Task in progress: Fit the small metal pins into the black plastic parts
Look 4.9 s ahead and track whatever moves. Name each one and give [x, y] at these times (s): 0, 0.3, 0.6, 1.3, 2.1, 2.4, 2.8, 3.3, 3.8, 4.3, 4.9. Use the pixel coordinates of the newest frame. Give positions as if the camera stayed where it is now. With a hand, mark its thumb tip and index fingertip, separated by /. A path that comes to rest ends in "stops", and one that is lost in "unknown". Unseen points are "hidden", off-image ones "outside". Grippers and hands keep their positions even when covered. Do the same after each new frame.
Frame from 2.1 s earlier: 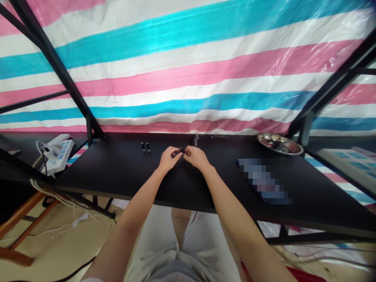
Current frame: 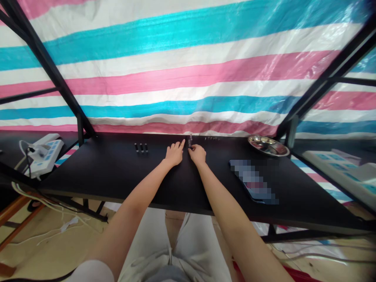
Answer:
black plastic part: hidden hidden hidden [165, 147] [166, 150] [168, 151] [166, 151] [165, 150] [169, 147] [152, 146] [151, 147]
small metal pin: [190, 146] [190, 145] [190, 144] [179, 146] [178, 148] [177, 150] [176, 150] [174, 149] hidden hidden hidden
left hand: [182, 152]/[185, 141] [184, 147]/[186, 142] [186, 145]/[185, 144] [169, 146]/[169, 146] [172, 148]/[170, 147] [173, 150]/[173, 148] [171, 148]/[170, 147] [171, 148]/[170, 146] [173, 150]/[171, 151] [154, 150]/[153, 150] [154, 151]/[152, 152]
right hand: [190, 149]/[191, 147] [189, 147]/[190, 147] [189, 146]/[190, 146] [181, 148]/[181, 150] [181, 150]/[182, 151] [179, 151]/[179, 152] [178, 151]/[177, 152] [175, 151]/[176, 153] [173, 152]/[174, 153] [172, 154]/[170, 152] [187, 146]/[186, 147]

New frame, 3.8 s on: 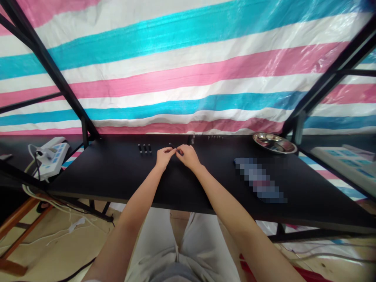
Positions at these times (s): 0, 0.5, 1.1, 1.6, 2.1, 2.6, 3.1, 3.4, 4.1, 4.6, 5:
black plastic part: [173, 147] [155, 147] stops
black plastic part: hidden hidden hidden hidden hidden [183, 144] [170, 149] stops
small metal pin: hidden hidden hidden [193, 143] [193, 141] [192, 140] [187, 142] [183, 145] [181, 147] [179, 149] [178, 150]
left hand: [177, 150]/[175, 150] [157, 150]/[157, 150] [157, 151]/[155, 152] [180, 154]/[180, 148] [187, 145]/[190, 136] [184, 144]/[184, 143] [174, 148]/[174, 147] stops
right hand: [177, 152]/[177, 153] [176, 154]/[174, 151] [190, 145]/[189, 146] [194, 147]/[194, 145] [192, 143]/[193, 143] [192, 143]/[193, 143] [189, 146]/[189, 147] [185, 148]/[186, 150] [184, 150]/[184, 151] [182, 151]/[182, 151] [180, 151]/[181, 152]

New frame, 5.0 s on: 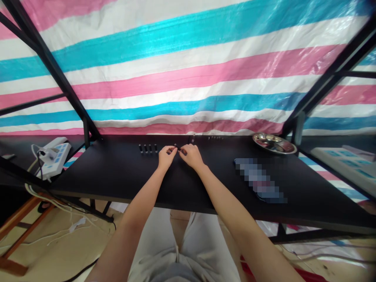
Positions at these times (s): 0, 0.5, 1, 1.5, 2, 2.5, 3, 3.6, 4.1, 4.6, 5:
black plastic part: [173, 149] [170, 147] [161, 148] stops
small metal pin: hidden [193, 140] [193, 140] [193, 140] [192, 138] hidden hidden [181, 148] stops
left hand: [176, 149]/[175, 148] [173, 150]/[171, 151] [163, 151]/[161, 152] [162, 151]/[161, 152] [178, 154]/[175, 158] [173, 151]/[175, 140] [176, 150]/[177, 147] [174, 147]/[174, 145] [174, 147]/[173, 145] [176, 148]/[175, 146] [177, 149]/[176, 148]
right hand: [180, 151]/[181, 152] [177, 153]/[177, 153] [179, 153]/[177, 154] [192, 145]/[193, 144] [188, 141]/[191, 141] [177, 149]/[179, 150] [179, 151]/[180, 153] [182, 151]/[180, 151] [182, 151]/[180, 151] [183, 151]/[181, 151] [182, 152]/[181, 147]

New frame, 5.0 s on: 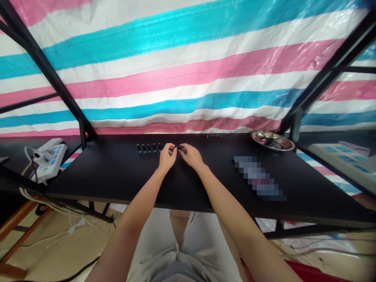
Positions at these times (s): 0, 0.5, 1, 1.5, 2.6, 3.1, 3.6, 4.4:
left hand: [176, 149]/[175, 148] [177, 149]/[174, 148] [178, 151]/[177, 153] [169, 151]/[168, 152] [180, 159]/[182, 153] [179, 159]/[180, 153] [178, 157]/[180, 151] [169, 150]/[173, 147]

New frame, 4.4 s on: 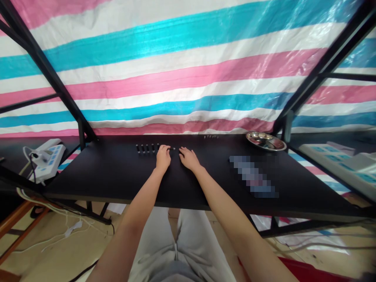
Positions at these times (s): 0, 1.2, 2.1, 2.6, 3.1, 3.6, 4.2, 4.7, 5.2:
black plastic part: [170, 148] [174, 148] [173, 149] [175, 149] [179, 151] hidden hidden hidden hidden
left hand: [167, 150]/[172, 148] [173, 149]/[175, 147] [168, 145]/[169, 154] [169, 145]/[169, 149] [177, 150]/[175, 153] [172, 150]/[173, 153] [176, 153]/[176, 157] [177, 153]/[178, 158] [164, 150]/[157, 141]
right hand: [180, 154]/[178, 149] [181, 145]/[180, 143] [182, 146]/[181, 145] [179, 153]/[178, 152] [177, 155]/[177, 156] [181, 147]/[183, 148] [185, 139]/[185, 139] [187, 140]/[186, 140] [188, 143]/[190, 138]

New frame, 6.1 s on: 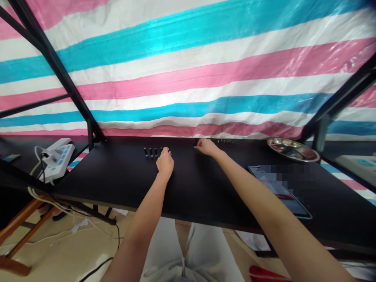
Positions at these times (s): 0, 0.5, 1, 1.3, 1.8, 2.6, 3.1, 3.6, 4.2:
black plastic part: [169, 152] [172, 152] [174, 153] [177, 153] [180, 156] [180, 155] [180, 156] [182, 154] [188, 156]
left hand: [169, 152]/[170, 151] [172, 154]/[173, 151] [174, 154]/[175, 152] [177, 154]/[178, 152] [180, 156]/[181, 154] [180, 156]/[181, 153] [180, 156]/[181, 153] [183, 154]/[183, 152] [190, 157]/[188, 154]
right hand: [197, 147]/[198, 147] [200, 144]/[199, 143] [198, 144]/[198, 143] [202, 147]/[202, 144] [203, 145]/[202, 144] [198, 145]/[199, 145] [199, 146]/[199, 144] [192, 149]/[192, 154] [199, 151]/[196, 151]

